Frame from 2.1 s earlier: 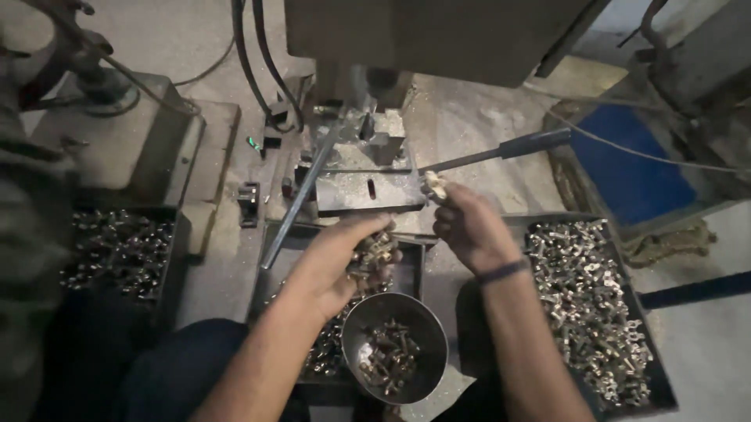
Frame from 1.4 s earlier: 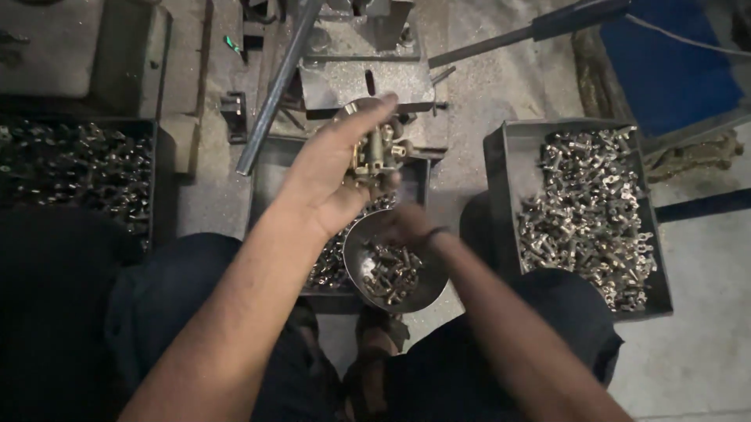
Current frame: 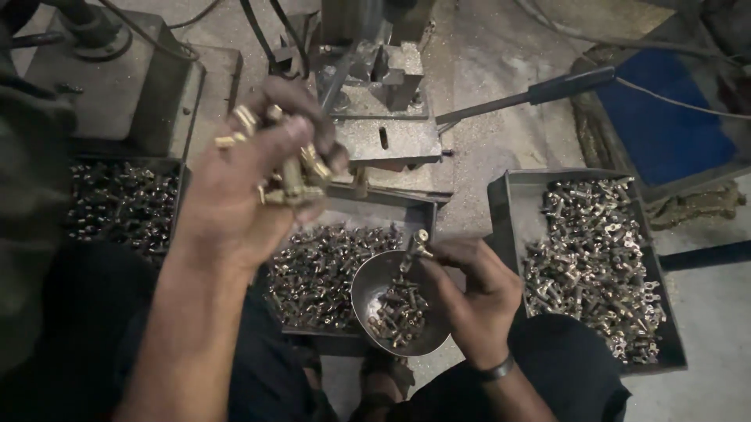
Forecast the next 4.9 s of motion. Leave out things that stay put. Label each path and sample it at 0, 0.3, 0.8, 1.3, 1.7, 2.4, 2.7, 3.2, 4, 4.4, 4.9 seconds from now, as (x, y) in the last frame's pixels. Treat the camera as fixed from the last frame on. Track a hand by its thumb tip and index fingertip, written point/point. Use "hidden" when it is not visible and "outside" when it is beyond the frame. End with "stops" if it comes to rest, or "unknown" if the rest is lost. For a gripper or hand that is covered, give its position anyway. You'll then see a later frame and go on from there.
handful of brass fittings: (282, 158) (401, 242) (422, 266) (399, 214) (382, 205) (377, 212) (391, 234) (399, 244) (399, 233) (382, 222) (382, 221)
brass fitting: (415, 250) (444, 248) (452, 254) hidden hidden hidden hidden hidden hidden hidden hidden
brass fitting: hidden hidden hidden hidden hidden (401, 280) (433, 254) (441, 249) hidden hidden hidden
left hand: (301, 127)/(306, 129) (439, 235)/(440, 229) (452, 235)/(451, 251) (393, 170)/(415, 173) (391, 182)/(406, 181) (394, 196)/(390, 188) (417, 222)/(416, 218) (430, 230)/(426, 229) (418, 214)/(427, 206) (396, 200)/(393, 192) (399, 201)/(399, 197)
right hand: (429, 263)/(438, 249) (458, 257)/(463, 240) (468, 244)/(457, 235) (387, 264)/(390, 248) (396, 291)/(394, 285) (410, 284)/(400, 272) (446, 255)/(431, 229) (452, 238)/(437, 228) (385, 270)/(391, 262) (380, 312)/(383, 308) (377, 305)/(383, 315)

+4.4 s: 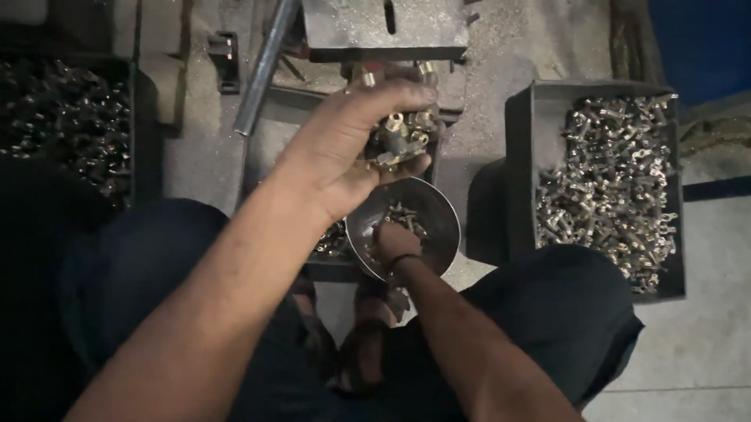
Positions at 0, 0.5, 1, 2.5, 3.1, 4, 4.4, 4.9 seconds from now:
handful of brass fittings: (400, 131) (399, 130) (399, 126) (419, 165) (418, 180) (414, 136) (403, 142) (415, 170)
brass fitting: hidden hidden (431, 188) (474, 162) (451, 178) hidden hidden hidden
left hand: (424, 98)/(418, 89) (426, 101)/(424, 98) (417, 91)/(416, 90) (456, 152)/(451, 143) (467, 148)/(472, 152) (428, 92)/(449, 82) (415, 100)/(423, 110) (445, 138)/(445, 148)
right hand: (378, 242)/(381, 237) (376, 235)/(381, 245) (428, 199)/(432, 184) (473, 172)/(494, 160) (445, 189)/(464, 180) (381, 226)/(395, 221) (424, 187)/(421, 175) (464, 191)/(474, 178)

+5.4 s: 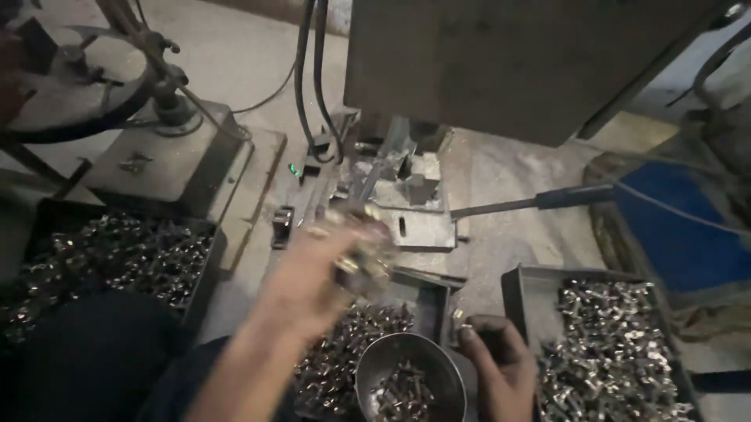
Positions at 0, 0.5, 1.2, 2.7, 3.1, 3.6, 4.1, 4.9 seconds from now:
handful of brass fittings: (358, 252) (289, 265) (328, 282) (332, 285) (281, 267) (305, 279) (427, 369) (398, 313)
bare steel clamp lever: (372, 182) (349, 226) (369, 244) (374, 242) (350, 233) (333, 215) stops
brass fitting: (459, 325) (406, 180) (409, 168) (409, 168) (416, 178) (490, 214) (462, 220) hidden
left hand: (380, 229)/(386, 229) (296, 240)/(313, 239) (346, 275)/(362, 267) (349, 274)/(360, 267) (296, 247)/(309, 243) (308, 272)/(336, 277) (462, 379)/(461, 374) (405, 252)/(429, 279)
right hand: (469, 334)/(471, 324) (409, 195)/(417, 186) (499, 170)/(505, 160) (465, 205)/(479, 195) (411, 205)/(417, 188) (512, 212)/(510, 235) (481, 220)/(478, 230) (413, 332)/(420, 290)

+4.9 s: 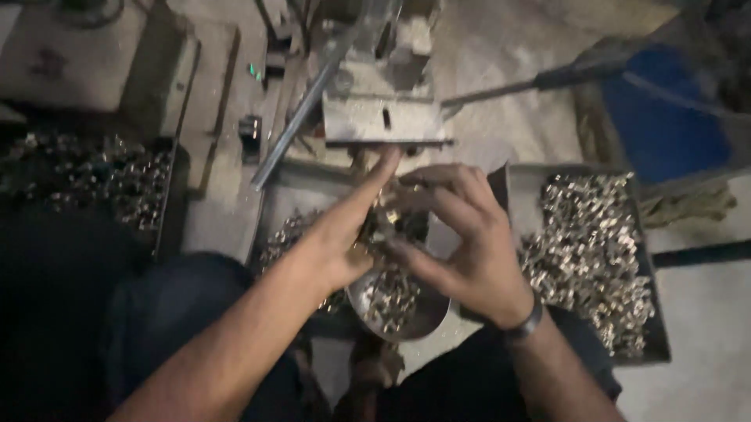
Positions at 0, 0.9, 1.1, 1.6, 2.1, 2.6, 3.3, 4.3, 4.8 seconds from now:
handful of brass fittings: (381, 225) (383, 195) (380, 190) (364, 192) (367, 193) (403, 248) (403, 248) (408, 199) hidden
brass fitting: hidden hidden hidden (412, 271) (426, 255) (449, 227) (430, 226) hidden hidden
left hand: (386, 156)/(414, 187) (384, 146)/(413, 153) (378, 142)/(397, 150) (358, 145)/(375, 150) (366, 144)/(377, 153) (427, 206)/(433, 225) (418, 189)/(430, 227) (393, 132)/(424, 147) (128, 104)/(116, 101)
right hand: (399, 243)/(406, 197) (372, 306)/(374, 296) (356, 310)/(356, 307) (417, 260)/(403, 248) (439, 242)/(427, 233) (468, 227)/(471, 241) (437, 255)/(444, 242) (388, 263)/(387, 245) (337, 294)/(318, 277)

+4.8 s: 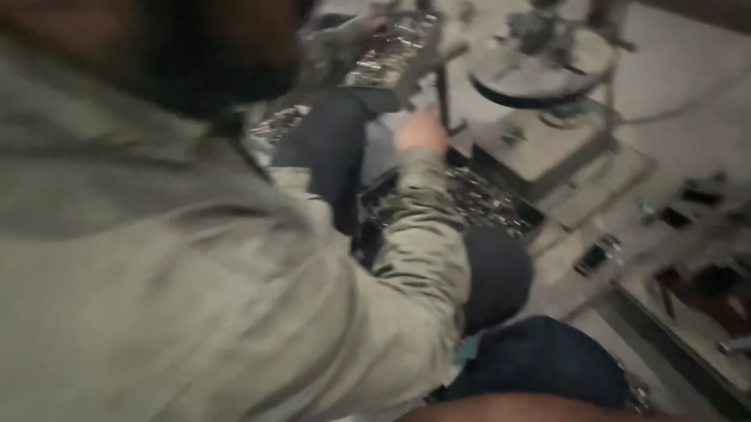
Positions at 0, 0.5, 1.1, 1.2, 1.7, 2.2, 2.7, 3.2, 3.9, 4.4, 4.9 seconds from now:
handful of brass fittings: hidden hidden outside outside (721, 357) (587, 240) (672, 343) (664, 326) (659, 320) (651, 321) outside
bare steel clamp lever: (703, 296) (703, 296) (703, 296) (703, 296) (703, 296) (703, 296) (741, 382) (725, 370) (720, 362) (710, 367) outside
left hand: (485, 154)/(477, 146) (509, 225)/(511, 202) outside outside (738, 316)/outside (584, 190)/(606, 209) (674, 280)/(697, 305) (664, 272)/(689, 295) (658, 267)/(683, 289) (655, 269)/(668, 288) outside

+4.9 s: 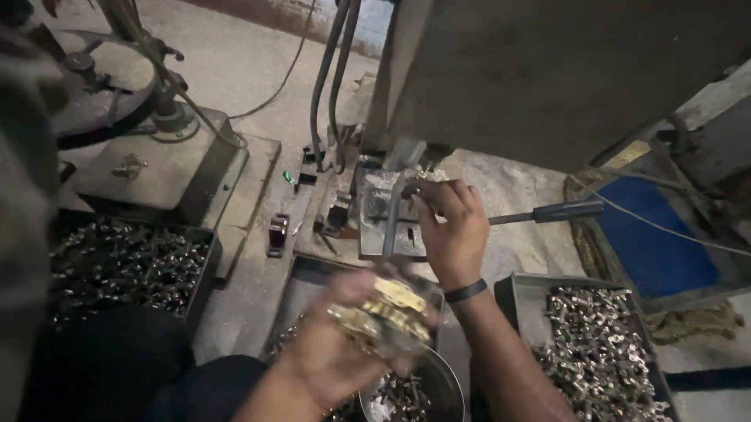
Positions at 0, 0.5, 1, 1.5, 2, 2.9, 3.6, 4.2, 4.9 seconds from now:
handful of brass fittings: (385, 314) (348, 287) (354, 284) (361, 291) (376, 298) (395, 308) (381, 270) (373, 264) (383, 297)
bare steel clamp lever: (390, 240) (357, 220) (318, 217) stops
brass fitting: (420, 183) (415, 202) (484, 222) (466, 238) (456, 266) (412, 287) hidden hidden hidden
left hand: (361, 275)/(406, 273) (347, 257)/(365, 254) (353, 248)/(363, 250) (359, 254)/(366, 257) (372, 257)/(381, 261) (402, 259)/(419, 277) (367, 228)/(389, 227) (357, 226)/(377, 233) (383, 249)/(399, 264)
right hand: (418, 202)/(421, 187) (419, 208)/(423, 195) (489, 231)/(482, 232) (467, 243)/(462, 240) (466, 261)/(460, 252) (420, 281)/(432, 269) (401, 366)/(401, 353) (398, 366)/(392, 352) (457, 319)/(446, 308)

